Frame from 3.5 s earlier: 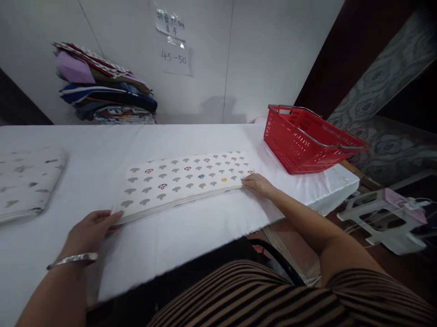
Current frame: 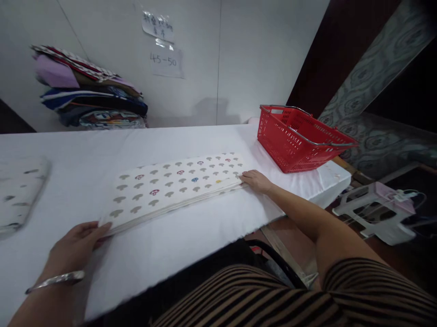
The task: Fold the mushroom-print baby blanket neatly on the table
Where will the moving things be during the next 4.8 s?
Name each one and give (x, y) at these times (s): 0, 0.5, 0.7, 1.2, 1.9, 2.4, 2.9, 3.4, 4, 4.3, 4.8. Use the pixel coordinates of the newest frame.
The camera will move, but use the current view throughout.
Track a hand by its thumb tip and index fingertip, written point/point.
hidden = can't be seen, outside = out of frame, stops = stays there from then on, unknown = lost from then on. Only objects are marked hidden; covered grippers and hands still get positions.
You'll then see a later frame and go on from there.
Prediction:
mushroom-print baby blanket: (184, 183) (184, 183) (185, 183) (184, 181) (192, 176) (189, 178) (185, 182) stops

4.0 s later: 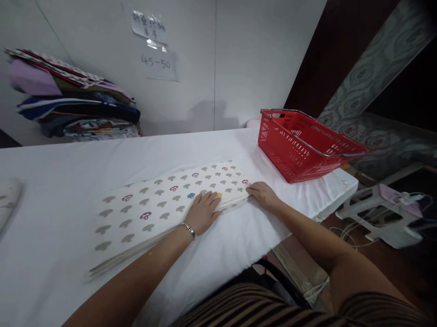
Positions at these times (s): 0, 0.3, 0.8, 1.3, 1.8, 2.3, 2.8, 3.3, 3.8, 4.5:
left hand: (220, 211)/(222, 200) (230, 204)/(230, 202) (233, 199)/(231, 201) (233, 204)/(234, 201) (235, 205)/(234, 203) (237, 204)/(236, 201) (240, 200)/(239, 200) (242, 202)/(241, 201) (238, 201)/(240, 202) (235, 204)/(237, 204)
right hand: (250, 195)/(245, 193) (251, 195)/(245, 192) (248, 193)/(245, 192) (251, 193)/(248, 194) (252, 197)/(248, 196) (250, 200)/(246, 196) (248, 198)/(245, 195) (250, 194)/(247, 190) (249, 188)/(250, 183) (251, 187)/(249, 174)

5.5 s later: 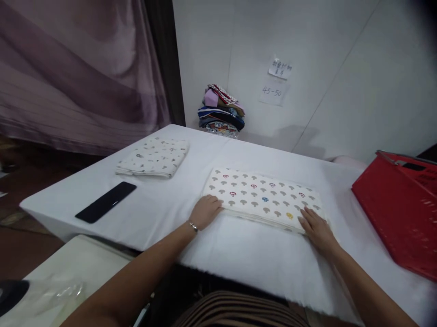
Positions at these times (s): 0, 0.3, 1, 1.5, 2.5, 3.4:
left hand: (224, 208)/(222, 210) (205, 200)/(203, 207) (202, 204)/(200, 201) (196, 202)/(195, 198) (197, 208)/(191, 201) (196, 207)/(193, 200)
right hand: (302, 220)/(300, 211) (288, 210)/(285, 201) (247, 185)/(248, 177) (225, 194)/(224, 185) (198, 208)/(198, 205) (198, 208)/(197, 207)

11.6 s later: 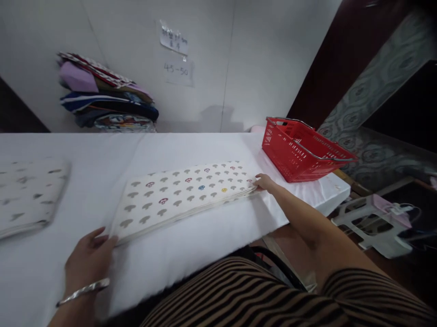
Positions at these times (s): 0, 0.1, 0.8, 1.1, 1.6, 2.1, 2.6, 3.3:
right hand: (253, 185)/(255, 178) (253, 185)/(254, 178) (254, 185)/(255, 176) (254, 183)/(255, 174) (254, 185)/(250, 182) (253, 187)/(248, 183) (228, 201)/(224, 199) (227, 197)/(225, 201)

